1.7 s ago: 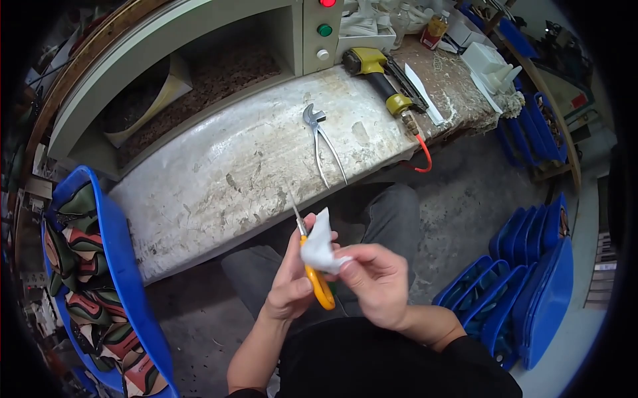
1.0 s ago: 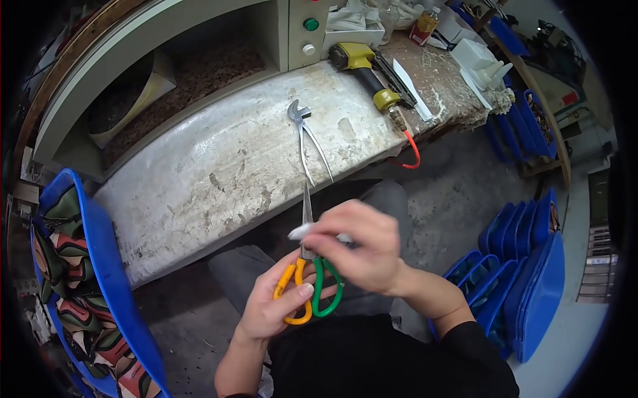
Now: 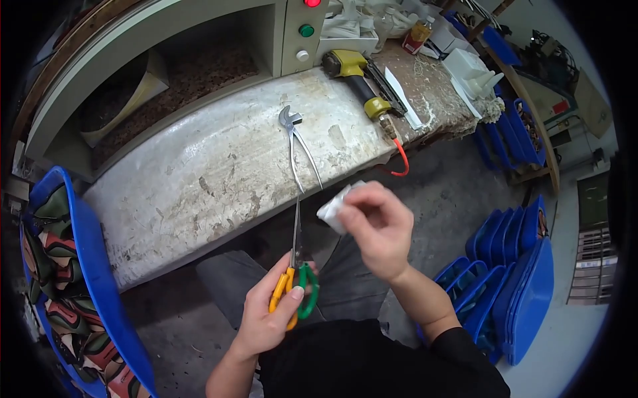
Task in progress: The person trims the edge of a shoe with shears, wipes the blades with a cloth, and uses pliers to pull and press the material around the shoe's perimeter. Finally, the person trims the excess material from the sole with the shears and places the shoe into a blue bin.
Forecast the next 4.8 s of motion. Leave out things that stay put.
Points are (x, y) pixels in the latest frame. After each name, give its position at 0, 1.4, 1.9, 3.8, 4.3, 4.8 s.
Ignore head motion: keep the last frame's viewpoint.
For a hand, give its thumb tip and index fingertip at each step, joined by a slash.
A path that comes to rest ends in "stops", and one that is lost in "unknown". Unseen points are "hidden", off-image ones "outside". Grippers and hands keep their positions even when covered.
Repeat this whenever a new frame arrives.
shears with green and orange handles: (295, 264) (288, 277) (296, 269) (296, 273) (295, 274) (295, 266)
white cloth strip: (337, 209) (323, 211) (287, 244) (287, 224) (284, 225) (309, 229)
left hand: (300, 293)/(294, 251) (293, 307)/(293, 274) (303, 295)/(300, 266) (302, 297)/(301, 271) (301, 294)/(298, 267) (303, 291)/(299, 262)
right hand: (341, 206)/(341, 194) (338, 216)/(327, 201) (306, 241)/(296, 236) (299, 218)/(289, 214) (295, 213)/(284, 209) (311, 240)/(308, 222)

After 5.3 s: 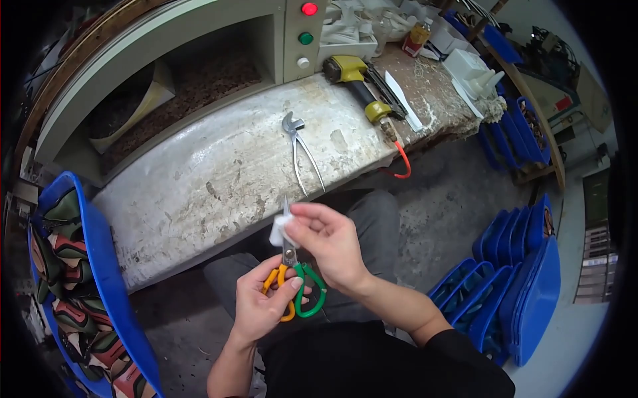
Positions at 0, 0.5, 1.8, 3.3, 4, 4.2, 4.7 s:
shears with green and orange handles: (289, 259) (305, 272) (288, 246) (287, 271) (281, 270) (281, 274) (277, 283)
white cloth strip: (281, 229) (308, 185) (330, 224) (296, 244) (300, 199) (301, 236) (323, 217)
left hand: (300, 287)/(294, 261) (303, 293)/(298, 267) (291, 258)/(287, 245) (288, 279)/(286, 288) (280, 275)/(276, 282) (286, 281)/(284, 288) (279, 285)/(284, 297)
right hand: (288, 227)/(288, 209) (320, 179)/(315, 170) (347, 231)/(343, 216) (308, 252)/(305, 239) (316, 193)/(307, 195) (307, 238)/(301, 233) (322, 225)/(316, 218)

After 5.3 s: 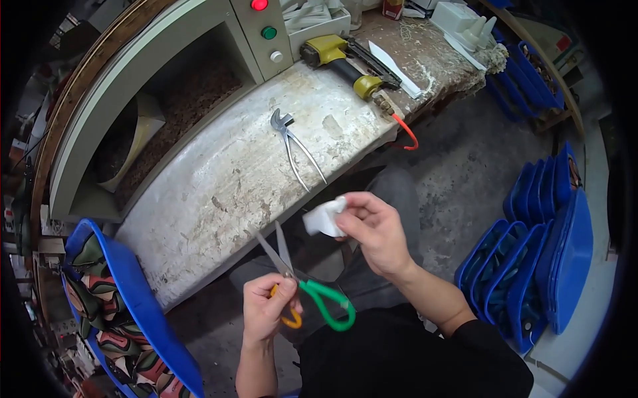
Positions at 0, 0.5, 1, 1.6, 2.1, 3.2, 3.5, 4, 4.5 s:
shears with green and orange handles: (291, 279) (295, 263) (271, 258) (260, 249) (252, 250) (273, 233) (256, 231) (252, 234) (258, 239)
white cloth strip: (325, 218) (323, 255) (360, 225) (323, 231) (322, 222) (363, 160) (362, 156) (293, 210) (300, 213)
left hand: (292, 284)/(301, 295) (307, 262)/(301, 255) (282, 261)/(286, 258) (273, 237)/(276, 243) (267, 235)/(272, 243) (284, 220)/(288, 230) (265, 218)/(271, 228) (260, 218)/(276, 227) (264, 219)/(281, 227)
right hand: (339, 219)/(332, 204) (333, 257)/(324, 243) (372, 225)/(364, 210) (333, 242)/(326, 234) (334, 227)/(329, 217) (381, 151)/(366, 144) (380, 134)/(360, 128) (303, 209)/(297, 203) (306, 210)/(301, 204)

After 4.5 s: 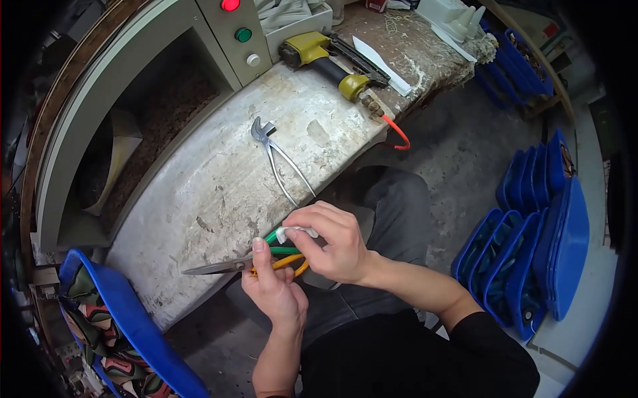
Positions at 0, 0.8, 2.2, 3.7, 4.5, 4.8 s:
shears with green and orange handles: (246, 264) (250, 283) (250, 253) (255, 291) (252, 285) (253, 285)
left hand: (250, 242)/(269, 248) (260, 260)/(271, 267) (261, 235)/(271, 243) (252, 266)/(276, 270) (253, 264)/(278, 273) (253, 260)/(278, 273)
right hand: (295, 230)/(289, 225) (306, 234)/(301, 228) (326, 232)/(320, 230) (299, 238)/(284, 230) (295, 226)/(289, 218) (291, 233)/(286, 225)

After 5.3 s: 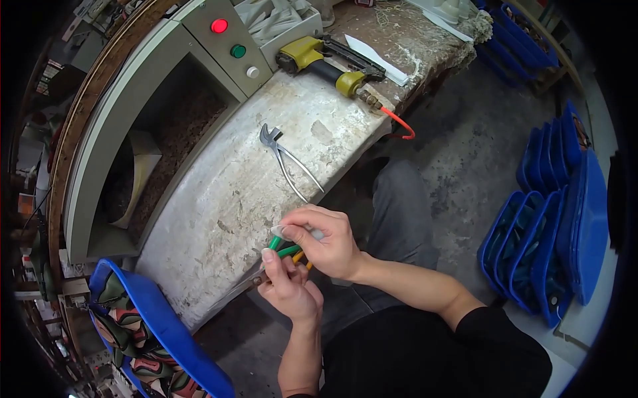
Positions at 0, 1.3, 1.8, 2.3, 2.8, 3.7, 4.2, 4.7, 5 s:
shears with green and orange handles: (261, 278) (231, 254) (235, 241) (218, 226) (229, 238) (304, 192) (422, 63) (436, 75) (315, 112)
white cloth strip: (285, 232) (381, 105) (394, 48) (397, 44) stops
left hand: (259, 254)/(282, 260) (222, 243)/(240, 258) (221, 229)/(237, 242) (214, 220)/(232, 232) (232, 248)/(253, 241) (269, 285)/(258, 264) (294, 268)/(290, 256) (299, 269)/(290, 253) (292, 286)/(279, 266)
right hand: (289, 227)/(285, 224) (384, 93)/(377, 78) (395, 54)/(392, 42) (353, 65)/(344, 67) (271, 252)/(228, 225) (336, 197)/(283, 206) (427, 78)/(428, 58) (443, 97)/(439, 74) (333, 129)/(326, 101)

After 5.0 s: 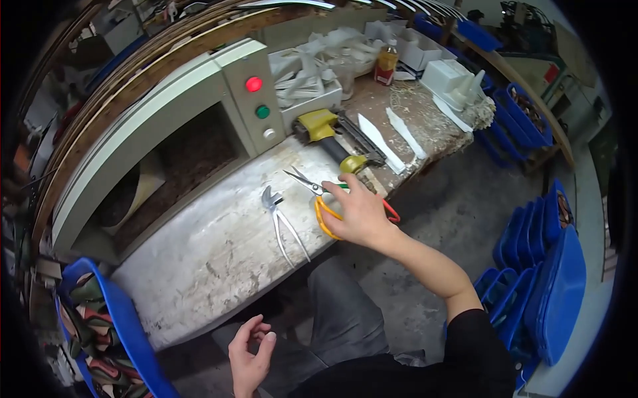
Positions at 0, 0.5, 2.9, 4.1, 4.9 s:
green and red shoe: hidden hidden (126, 378) (230, 277) (241, 278)
left hand: (271, 339)/(261, 319) (248, 358)/(239, 345) (101, 396)/(77, 375) (220, 296)/(217, 302) (214, 314)/(207, 303)
right hand: (332, 209)/(331, 182) (349, 190)/(348, 176) (343, 263)/(335, 246) (348, 277)/(349, 250) (398, 283)/(401, 286)

